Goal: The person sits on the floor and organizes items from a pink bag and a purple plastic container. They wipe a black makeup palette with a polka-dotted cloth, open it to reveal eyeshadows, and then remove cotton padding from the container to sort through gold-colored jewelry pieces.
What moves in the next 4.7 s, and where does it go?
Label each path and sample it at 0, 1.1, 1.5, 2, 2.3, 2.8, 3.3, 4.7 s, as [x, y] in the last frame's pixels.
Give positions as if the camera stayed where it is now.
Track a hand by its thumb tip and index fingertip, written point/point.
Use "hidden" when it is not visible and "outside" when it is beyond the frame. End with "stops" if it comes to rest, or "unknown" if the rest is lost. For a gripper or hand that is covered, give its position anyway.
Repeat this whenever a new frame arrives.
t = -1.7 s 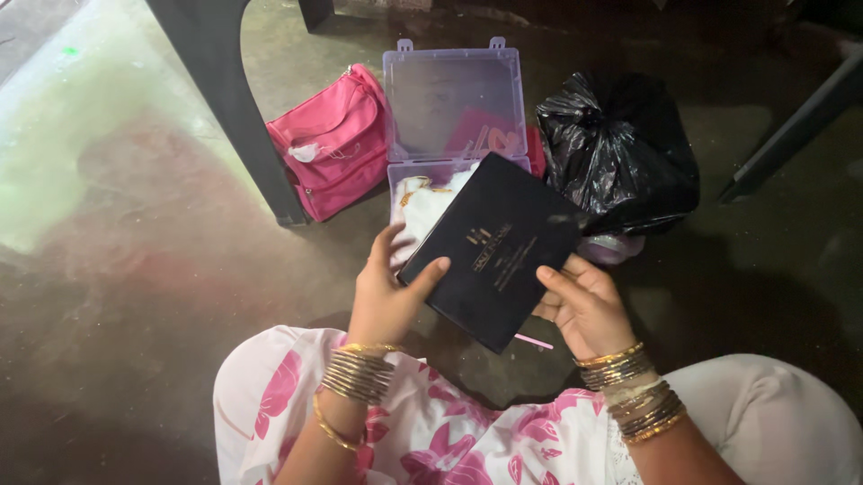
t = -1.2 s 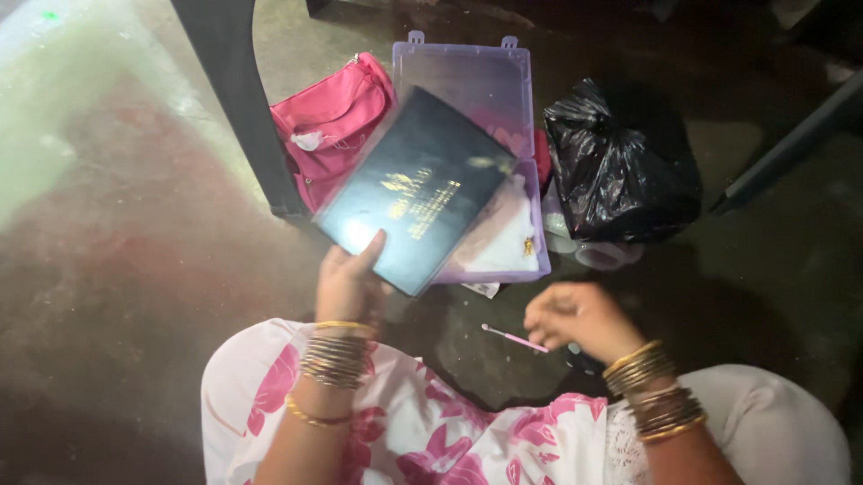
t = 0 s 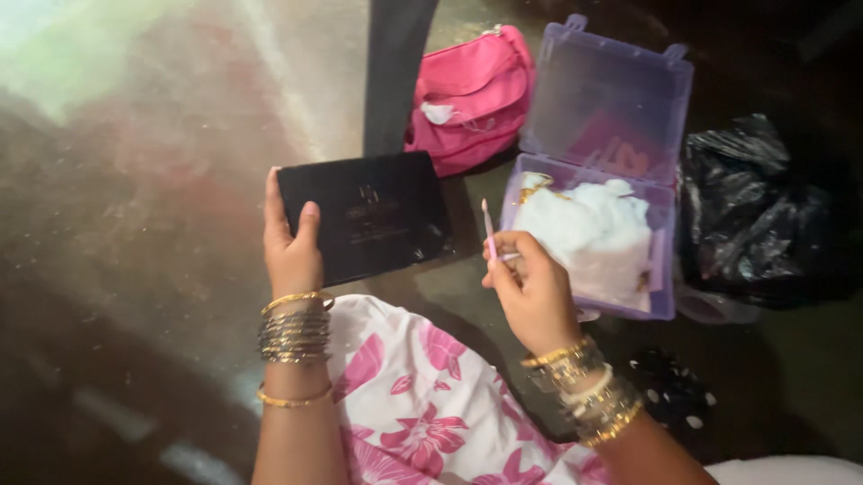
black makeup palette: [364, 217] [366, 241] [367, 239] [359, 241] stops
small pink makeup brush: [489, 234] [415, 228] [379, 239] [397, 238] [397, 238] [397, 238] [397, 238] hidden
white cotton padding sheet: [587, 240] [587, 240] [587, 240] [587, 240] [587, 240] [563, 229] [555, 195] [431, 221]
left hand: [314, 207]/[274, 168] [324, 235]/[296, 212] [324, 235]/[300, 219] [334, 188]/[322, 168] [516, 202]/[525, 186] [607, 250]/[594, 224] [545, 185]/[536, 176] [394, 214]/[390, 194]
right hand: [492, 259]/[488, 245] [420, 241]/[418, 244] [390, 253]/[392, 244] [457, 269]/[452, 258] [661, 259]/[658, 249] [653, 271]/[661, 255] [658, 270]/[664, 254] [615, 245]/[621, 245]

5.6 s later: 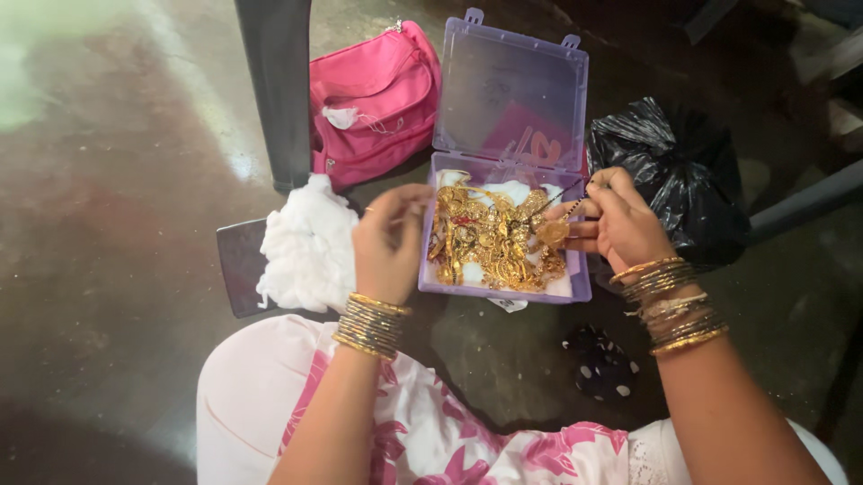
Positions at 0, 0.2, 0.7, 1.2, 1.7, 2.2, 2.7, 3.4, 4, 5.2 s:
black bead necklace with gold pendant: [553, 230] [531, 228] [495, 229] [485, 228] [431, 202] [408, 188] [413, 191] [508, 261] [498, 267] [499, 271]
left hand: [414, 209]/[424, 191] [486, 241]/[488, 209] [482, 237]/[493, 218] [472, 233]/[486, 211] [415, 204]/[430, 179] [391, 194]/[401, 161] [398, 197]/[410, 164] [520, 268]/[515, 256] [505, 268]/[504, 264] [508, 274]/[503, 268]
right hand: [594, 185]/[586, 186] [584, 187]/[572, 186] [544, 215]/[546, 192] [514, 249]/[509, 213] [552, 229]/[552, 215] [542, 254]/[538, 244] [546, 254]/[540, 246] [532, 260]/[526, 253] [526, 271]/[518, 258] [526, 271]/[521, 256]

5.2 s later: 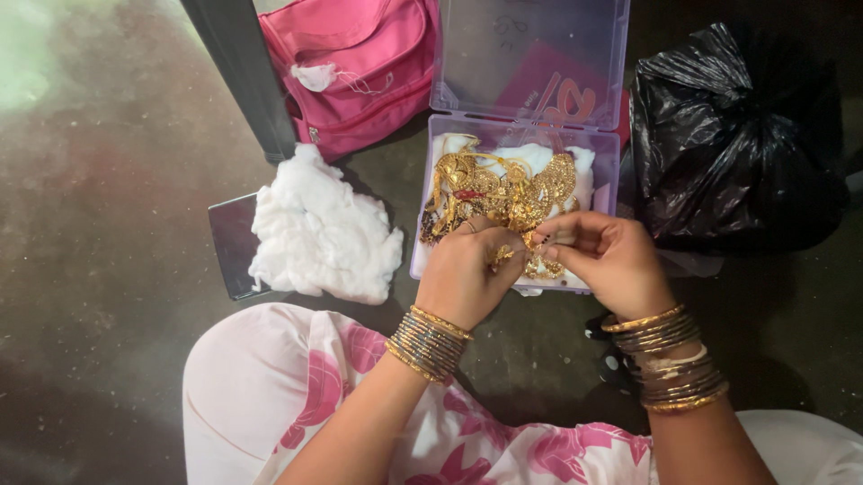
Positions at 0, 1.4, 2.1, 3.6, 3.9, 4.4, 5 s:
black bead necklace with gold pendant: [512, 251] [511, 248] [511, 251] [525, 219] [537, 202] [478, 223] outside
left hand: [522, 256]/[517, 249] [522, 254]/[516, 247] [525, 256]/[521, 247] [512, 252]/[509, 259] [507, 238]/[515, 220] [465, 200]/[470, 167] outside/[729, 389]
right hand: [547, 249]/[543, 230] [543, 247]/[540, 239] [539, 250]/[535, 240] [574, 212]/[571, 202] [587, 207]/[582, 196] [614, 202]/[612, 197] [576, 393]/[543, 332]

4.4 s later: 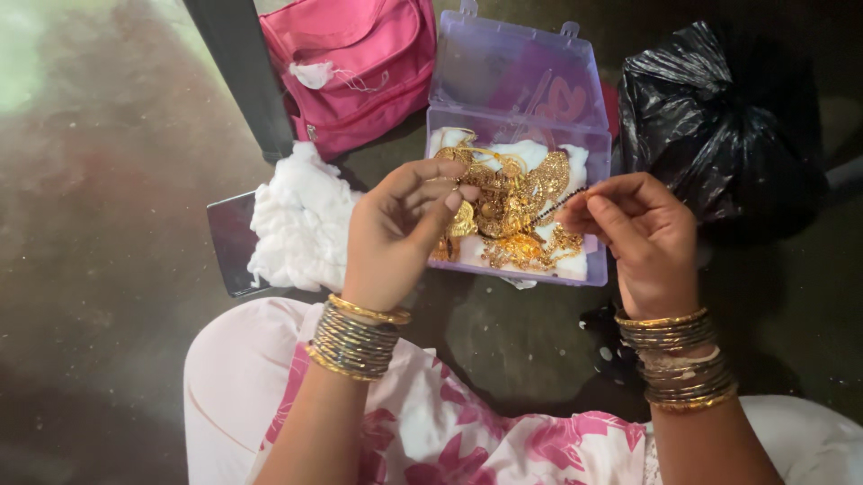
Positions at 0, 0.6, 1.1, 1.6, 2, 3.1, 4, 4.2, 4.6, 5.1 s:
black bead necklace with gold pendant: [467, 217] [616, 419] [467, 341] [486, 323] stops
left hand: [456, 199]/[460, 168] [631, 449]/[684, 345] [460, 337]/[478, 319] [472, 307]/[481, 301] [457, 299]/[460, 299] [496, 229]/[507, 224] [492, 211]/[494, 208] [479, 208]/[481, 208] [471, 205]/[473, 203] [480, 212]/[480, 210]
right hand: [597, 198]/[595, 194] [564, 376]/[532, 319] [579, 340]/[567, 339] [574, 311]/[558, 302] [559, 317]/[551, 301] [556, 231]/[545, 215] [548, 233]/[541, 205] [543, 229]/[542, 206] [544, 221]/[541, 202] [536, 197]/[544, 200]

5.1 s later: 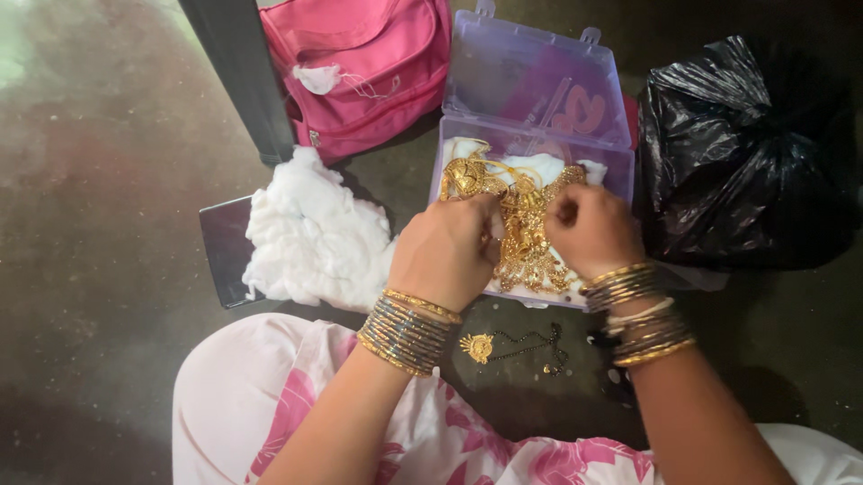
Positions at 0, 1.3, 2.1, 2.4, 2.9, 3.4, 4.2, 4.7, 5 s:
left hand: [489, 234]/[490, 232] [490, 250]/[495, 256] [476, 221]/[490, 212] [484, 228]/[491, 216] [511, 209]/[514, 196] [517, 212]/[514, 192] [502, 195]/[492, 174] [514, 185]/[495, 173] [512, 180]/[496, 172]
right hand: [547, 212]/[556, 215] [574, 191]/[584, 190] [561, 200]/[575, 188] [518, 209]/[543, 209] [537, 190]/[536, 193] [536, 212]/[530, 213] [547, 248]/[548, 236] [555, 250]/[557, 240] [551, 248]/[560, 242]

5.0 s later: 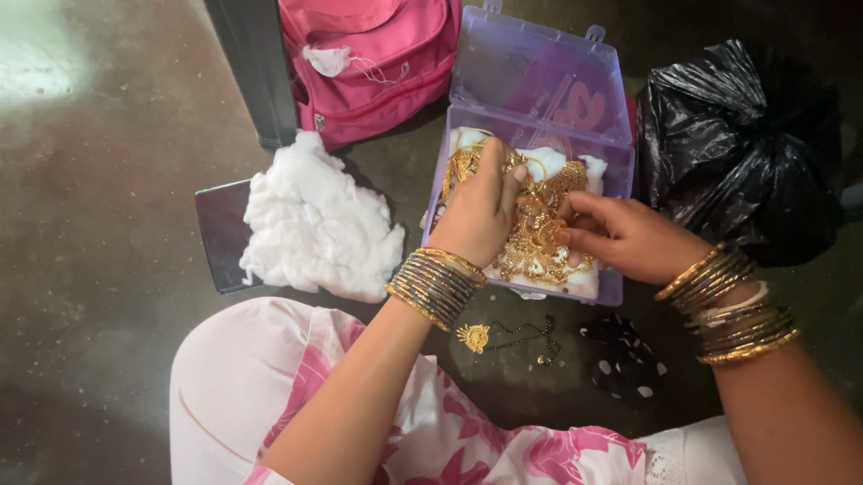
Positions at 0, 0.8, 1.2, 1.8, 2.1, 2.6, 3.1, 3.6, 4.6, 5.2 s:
left hand: [522, 172]/[505, 164] [511, 192]/[497, 182] [509, 185]/[495, 172] [491, 195]/[487, 189] [493, 198]/[491, 180] [500, 202]/[508, 193] [511, 223]/[523, 221] [494, 202]/[496, 191] [498, 205]/[506, 190] [496, 207]/[496, 207]
right hand: [555, 239]/[563, 235] [548, 242]/[550, 230] [543, 232]/[541, 217] [567, 206]/[559, 197] [555, 225]/[552, 205] [541, 201]/[549, 198] [562, 173]/[566, 157] [542, 197]/[530, 187] [547, 180]/[531, 172] [560, 178]/[544, 168]

